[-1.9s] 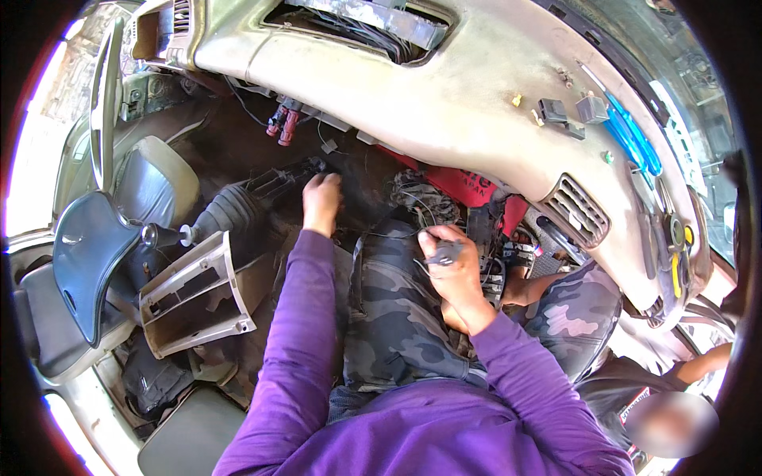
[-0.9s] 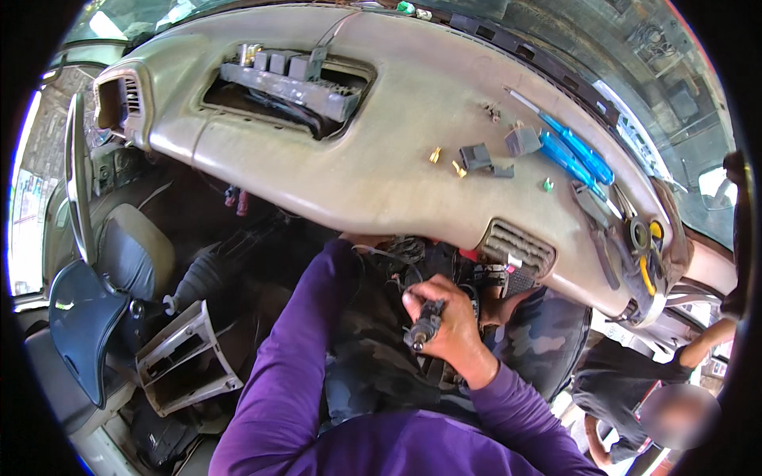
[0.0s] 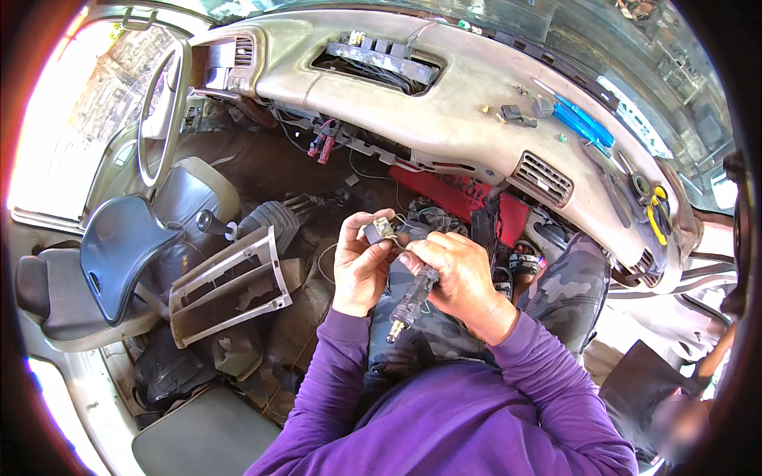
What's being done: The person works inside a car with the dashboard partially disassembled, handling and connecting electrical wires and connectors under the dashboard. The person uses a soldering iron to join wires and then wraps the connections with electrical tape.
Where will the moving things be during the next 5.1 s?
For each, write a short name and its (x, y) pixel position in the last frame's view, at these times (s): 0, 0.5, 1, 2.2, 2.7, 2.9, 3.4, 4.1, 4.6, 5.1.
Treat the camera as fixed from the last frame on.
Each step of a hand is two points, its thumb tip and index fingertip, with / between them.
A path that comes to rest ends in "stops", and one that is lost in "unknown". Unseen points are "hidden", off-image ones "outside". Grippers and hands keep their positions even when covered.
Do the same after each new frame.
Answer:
test light probe with wire: (413, 299) (410, 304) (414, 306) (418, 304) (422, 298) (423, 300) (434, 291) (416, 261) (431, 263) (445, 263)
small cube relay: (380, 230) (390, 236) (391, 236) (394, 237) (396, 243) (395, 244) (358, 215) (332, 150) (354, 150) (351, 145)
left hand: (387, 246)/(371, 217) (397, 257)/(381, 225) (399, 254)/(383, 226) (407, 255)/(396, 219) (406, 259)/(397, 227) (408, 260)/(398, 228) (370, 227)/(360, 200) (341, 154)/(337, 149) (358, 144)/(350, 145) (354, 140)/(349, 140)
right hand: (411, 263)/(420, 258) (419, 271)/(430, 266) (426, 274)/(435, 269) (432, 267)/(433, 257) (436, 263)/(436, 252) (433, 267)/(431, 250) (418, 262)/(421, 238) (406, 242)/(407, 227) (411, 243)/(414, 230) (416, 236)/(418, 224)

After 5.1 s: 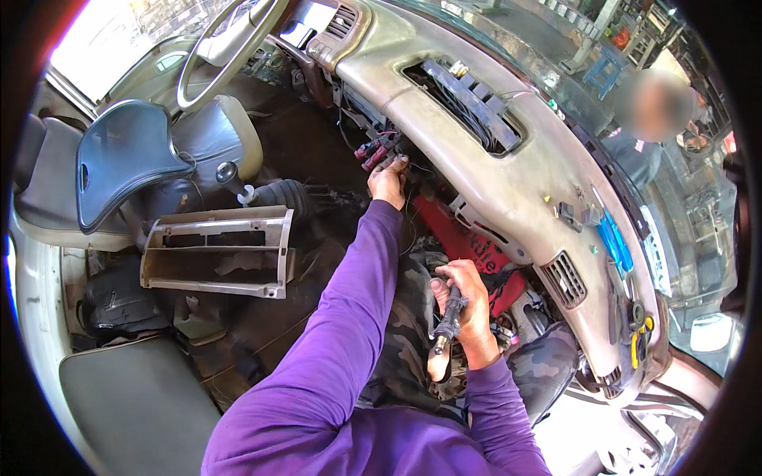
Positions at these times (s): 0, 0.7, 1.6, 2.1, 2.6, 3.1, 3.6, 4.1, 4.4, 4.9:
test light probe with wire: (450, 317) (428, 202) (436, 174) (441, 169) (439, 169) (436, 166) (435, 165) (436, 167) (434, 171) (408, 233)
small cube relay: (398, 162) (403, 162) hidden hidden hidden hidden hidden hidden hidden (387, 198)
left hand: (403, 158)/(398, 155) (406, 161)/(399, 156) (402, 157)/(398, 153) (403, 159)/(398, 153) (403, 159)/(398, 151) (401, 157)/(398, 152) (401, 156)/(398, 151) (400, 157)/(397, 151) (402, 160)/(400, 154) (385, 208)/(387, 192)
right hand: (435, 281)/(441, 271) (402, 178)/(413, 170) (406, 157)/(412, 152) (409, 156)/(410, 148) (406, 157)/(408, 151) (405, 156)/(406, 151) (404, 156)/(405, 152) (404, 156)/(406, 151) (402, 159)/(404, 151) (401, 214)/(403, 201)

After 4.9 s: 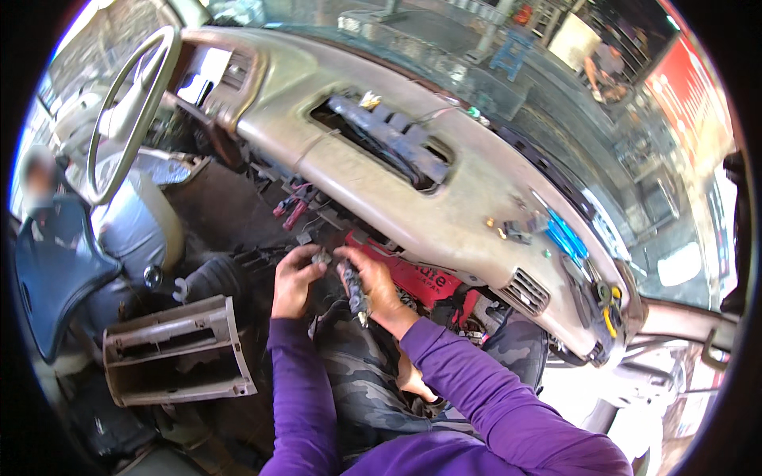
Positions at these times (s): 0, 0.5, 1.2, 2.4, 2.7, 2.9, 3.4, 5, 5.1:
test light probe with wire: (352, 287) (444, 350) (403, 363) (495, 312) (486, 325) (478, 324) (451, 336) (566, 353) (563, 331)
small cube relay: (320, 257) (381, 303) (547, 201) hidden hidden (545, 201) stops
left hand: (322, 267)/(319, 249) (390, 321)/(385, 297) (548, 210)/(555, 190) unknown
right hand: (340, 271)/(338, 256) (411, 329)/(408, 318) (403, 349)/(401, 333) (463, 287)/(454, 276) (452, 302)/(447, 289) (447, 305)/(447, 293) (426, 320)/(431, 304) (526, 371)/(528, 372) (523, 350)/(523, 350)

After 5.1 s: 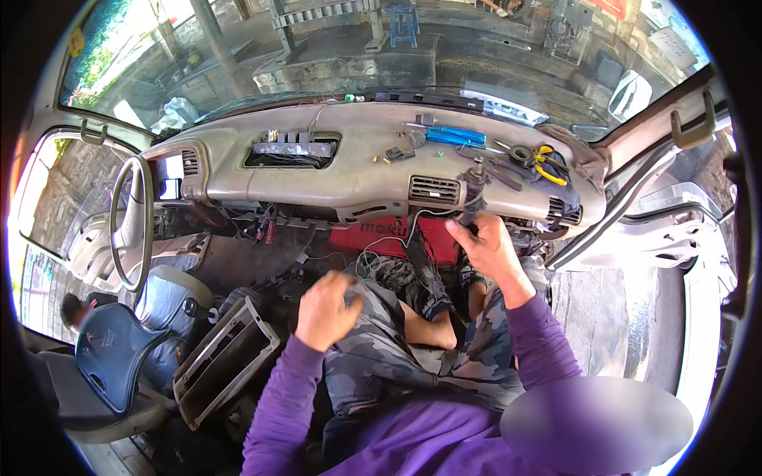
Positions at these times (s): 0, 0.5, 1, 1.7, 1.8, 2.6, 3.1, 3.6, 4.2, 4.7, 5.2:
test light probe with wire: (473, 194) (433, 221) (414, 237) (410, 236) (409, 237) (415, 221) (394, 99) (389, 120) stops
left hand: (359, 298)/(353, 284) (357, 155)/(345, 163) (362, 157)/(350, 167) (358, 157)/(344, 168) (358, 157)/(344, 168) (328, 144)/(326, 156) (314, 147)/(313, 143) (319, 142)/(316, 144) (407, 280)/(397, 274) (404, 248)/(386, 239) (411, 244)/(405, 236)
right hand: (447, 227)/(459, 230) (426, 238)/(439, 237) (418, 251)/(431, 245) (421, 250)/(434, 247) (420, 250)/(434, 247) (420, 235)/(435, 231) (422, 105)/(427, 105) (421, 136)/(426, 125) (442, 274)/(448, 265) (428, 273)/(432, 260) (428, 260)/(428, 249)

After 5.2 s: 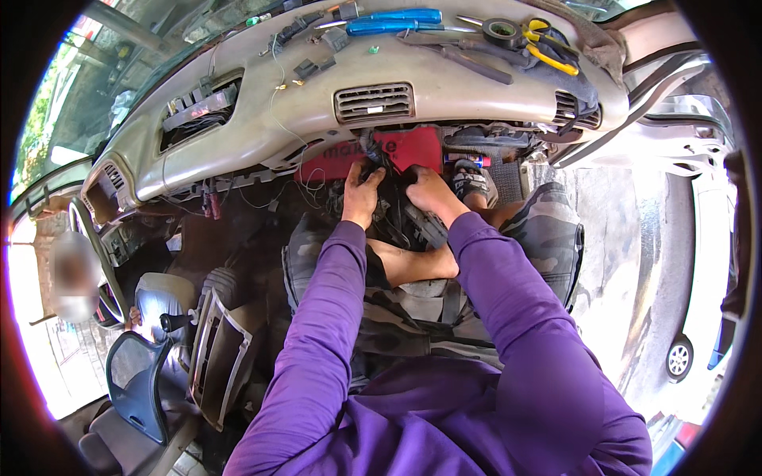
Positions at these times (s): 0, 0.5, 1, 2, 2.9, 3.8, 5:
wiring harness with long black plastic channel: (402, 200) (412, 224) (408, 228) (406, 227) (411, 220) (405, 226) (419, 214)
left hand: (381, 170)/(373, 160) (370, 167)/(386, 163) (374, 173)/(395, 166) (372, 164)/(390, 164) (368, 167)/(385, 160) (353, 148)/(373, 151) (375, 179)/(376, 169)
right hand: (408, 185)/(406, 169) (427, 180)/(414, 165) (429, 215)/(424, 214) (414, 196)/(413, 189) (403, 182)/(405, 164) (401, 162)/(400, 159) (392, 150)/(393, 146)

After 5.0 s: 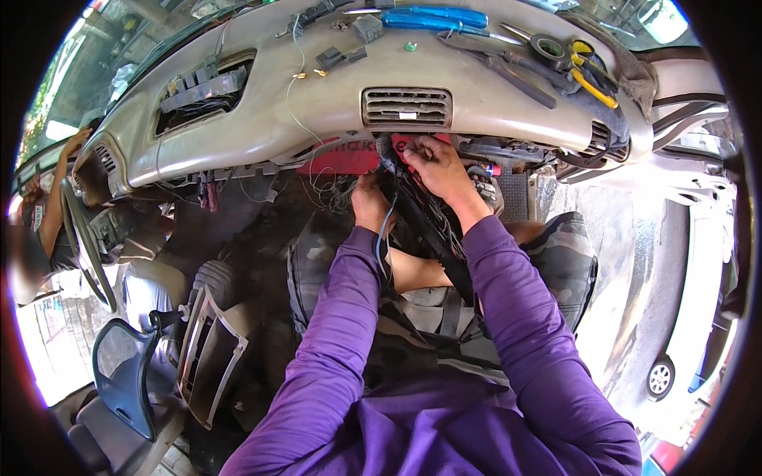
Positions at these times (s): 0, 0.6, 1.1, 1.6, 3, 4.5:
wiring harness with long black plastic channel: (426, 223) (427, 218) (417, 235) (432, 224) (426, 229) (410, 248)
left hand: (384, 182)/(386, 171) (375, 162)/(378, 155) (392, 179)/(395, 173) (374, 184)/(380, 182) (382, 176)/(389, 170) (369, 168)/(386, 168)
right hand: (407, 154)/(407, 150) (408, 149)/(413, 149) (409, 182)/(411, 182) (394, 179)/(384, 166) (398, 164)/(394, 154) (401, 163)/(396, 160)

